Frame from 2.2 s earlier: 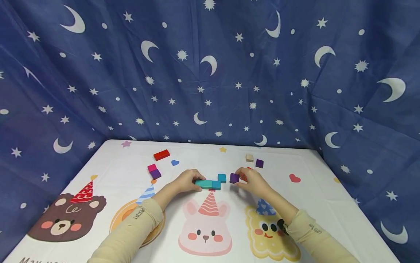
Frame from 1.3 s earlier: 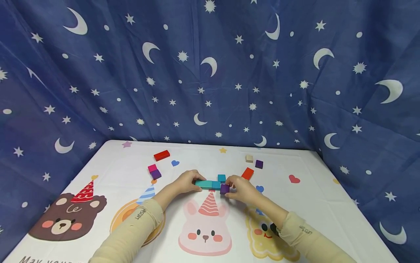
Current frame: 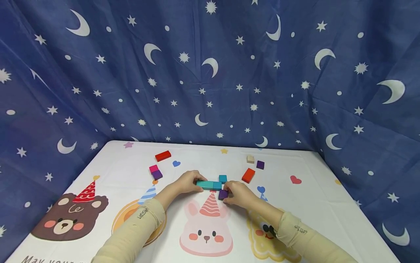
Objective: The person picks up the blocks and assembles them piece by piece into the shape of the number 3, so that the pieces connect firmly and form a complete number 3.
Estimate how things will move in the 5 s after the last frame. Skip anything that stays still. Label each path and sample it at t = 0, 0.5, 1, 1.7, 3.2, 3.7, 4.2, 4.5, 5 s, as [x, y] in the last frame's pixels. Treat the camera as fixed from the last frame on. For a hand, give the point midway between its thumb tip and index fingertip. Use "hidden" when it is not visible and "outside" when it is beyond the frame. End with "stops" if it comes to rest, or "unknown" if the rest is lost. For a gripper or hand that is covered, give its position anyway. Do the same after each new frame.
right hand: [223, 196] [222, 196] [222, 196] [223, 196] [224, 196] [225, 194] [226, 190] [227, 188] [231, 182]

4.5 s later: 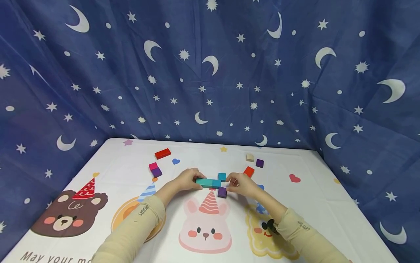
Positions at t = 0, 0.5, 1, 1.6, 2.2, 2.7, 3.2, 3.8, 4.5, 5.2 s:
right hand: [226, 186] [230, 181] [236, 175] [246, 168] [255, 165] [257, 166] [258, 166] [261, 163] stops

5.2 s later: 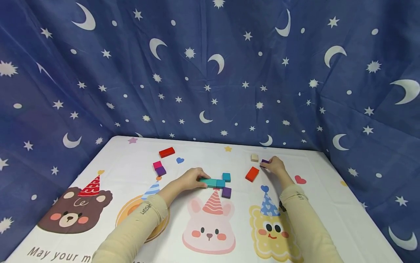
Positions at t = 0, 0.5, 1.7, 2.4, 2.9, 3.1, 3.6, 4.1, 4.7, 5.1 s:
purple square block: [265, 163] [265, 163] [267, 161] [267, 161] [265, 163] [263, 165] [255, 164] [252, 164] [243, 170] [238, 178]
right hand: [264, 163] [265, 164] [268, 162] [267, 162] [265, 163] [263, 163] [255, 164] [252, 165] [244, 172] [239, 180]

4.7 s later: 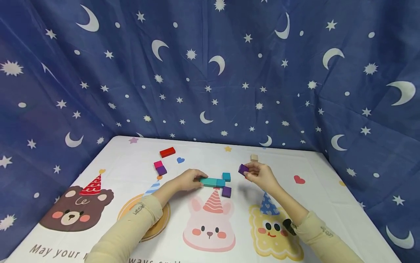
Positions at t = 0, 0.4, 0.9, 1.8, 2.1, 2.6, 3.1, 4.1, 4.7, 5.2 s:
purple square block: [243, 169] [238, 177] [234, 185] [229, 198] [226, 200] stops
right hand: [244, 171] [239, 179] [235, 186] [229, 199] [227, 201] [225, 203] stops

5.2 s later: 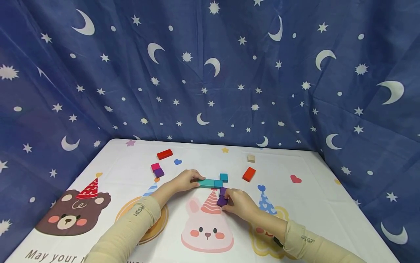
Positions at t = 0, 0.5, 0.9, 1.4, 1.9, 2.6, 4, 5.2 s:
left hand: [202, 182] [202, 181] [202, 182] [201, 181] [194, 181] [175, 183] [158, 171] [160, 173]
right hand: [223, 204] [226, 204] [230, 200] [238, 191] [245, 186] [248, 183] [246, 178] [248, 175]

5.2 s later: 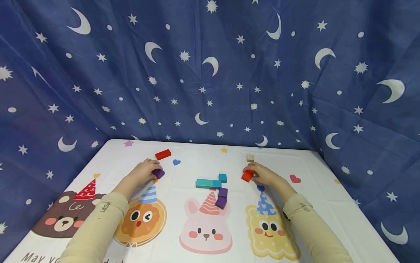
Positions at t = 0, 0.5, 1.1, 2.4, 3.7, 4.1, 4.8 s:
purple square block: [159, 173] [159, 173] [162, 175] [162, 183] [167, 192] [169, 195] [175, 199]
orange-red rectangular block: [248, 175] [249, 174] [248, 174] [245, 172] [224, 184] [215, 188] [206, 201]
left hand: [159, 174] [160, 174] [162, 176] [162, 184] [168, 193] [170, 196] [175, 200]
right hand: [247, 175] [248, 174] [249, 175] [245, 174] [225, 186] [216, 189] [207, 202]

